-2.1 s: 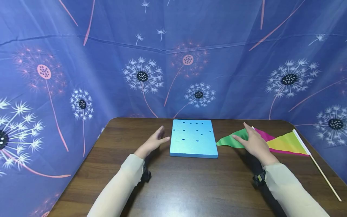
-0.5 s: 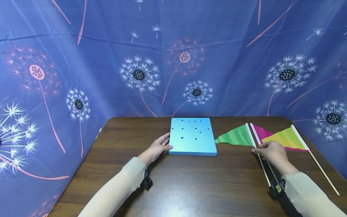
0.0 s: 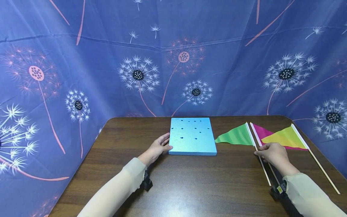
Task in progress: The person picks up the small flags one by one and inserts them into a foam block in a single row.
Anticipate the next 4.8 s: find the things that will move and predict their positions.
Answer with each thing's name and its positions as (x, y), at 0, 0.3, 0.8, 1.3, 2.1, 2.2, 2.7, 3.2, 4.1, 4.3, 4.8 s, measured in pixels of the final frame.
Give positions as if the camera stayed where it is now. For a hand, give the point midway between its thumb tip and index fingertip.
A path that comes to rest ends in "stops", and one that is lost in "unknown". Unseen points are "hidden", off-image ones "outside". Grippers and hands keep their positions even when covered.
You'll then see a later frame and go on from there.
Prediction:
green triangular flag on a stick: (240, 136) (240, 136) (240, 136) (240, 135) (243, 132) (243, 131) (242, 127) (243, 120) (245, 103) (240, 103) (235, 98)
right hand: (264, 154) (264, 156) (264, 156) (264, 157) (264, 156) (264, 155) (258, 149) (254, 142) (245, 128) (240, 126) (232, 121)

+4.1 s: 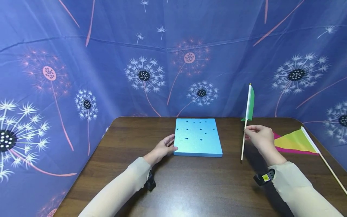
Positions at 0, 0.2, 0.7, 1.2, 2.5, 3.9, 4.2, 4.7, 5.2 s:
green triangular flag on a stick: (250, 105) (246, 104) (241, 99) (236, 96) (223, 87) (208, 85) (205, 87) (201, 89) (199, 90)
right hand: (251, 130) (246, 127) (238, 122) (232, 118) (215, 108) (197, 107) (194, 106) (189, 107) (187, 107)

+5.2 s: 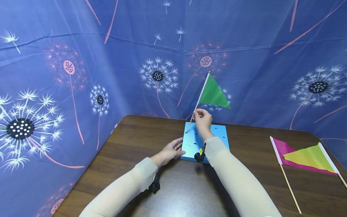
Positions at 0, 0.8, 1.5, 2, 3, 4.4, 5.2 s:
green triangular flag on a stick: (212, 95) (205, 95) (201, 95) stops
right hand: (198, 111) (194, 113) (191, 113) (192, 114) (199, 115) (221, 125) (234, 134)

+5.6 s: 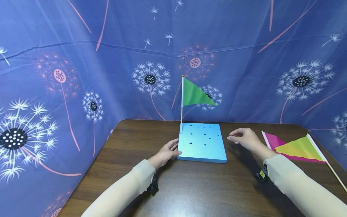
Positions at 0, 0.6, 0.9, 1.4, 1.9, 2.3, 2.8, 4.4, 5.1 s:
pink triangular flag on a stick: (274, 143) (274, 143) (274, 143) (274, 143) (274, 143) (274, 143) (275, 143) (271, 145) (252, 125)
right hand: (233, 138) (246, 146) (254, 151) (270, 158) (280, 163) (283, 169) (283, 173) (279, 172) (268, 158)

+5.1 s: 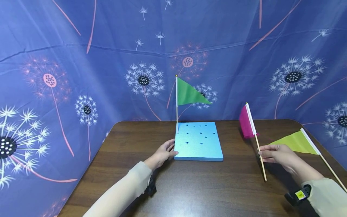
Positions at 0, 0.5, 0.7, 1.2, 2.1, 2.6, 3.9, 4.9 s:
pink triangular flag on a stick: (246, 123) (241, 113) (237, 111) (233, 99) (222, 88) (216, 84) (199, 86) (189, 91)
right hand: (262, 154) (255, 143) (254, 139) (248, 129) (233, 120) (223, 117) (202, 113) (194, 115)

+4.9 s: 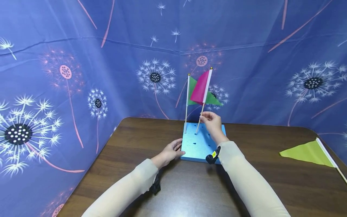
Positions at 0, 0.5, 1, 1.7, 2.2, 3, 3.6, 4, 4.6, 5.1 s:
pink triangular flag on a stick: (201, 90) (198, 93) (195, 95) stops
right hand: (205, 116) (203, 117) (201, 118) (201, 121) (201, 120) (207, 119) (214, 120) (219, 119) (234, 122) (245, 126)

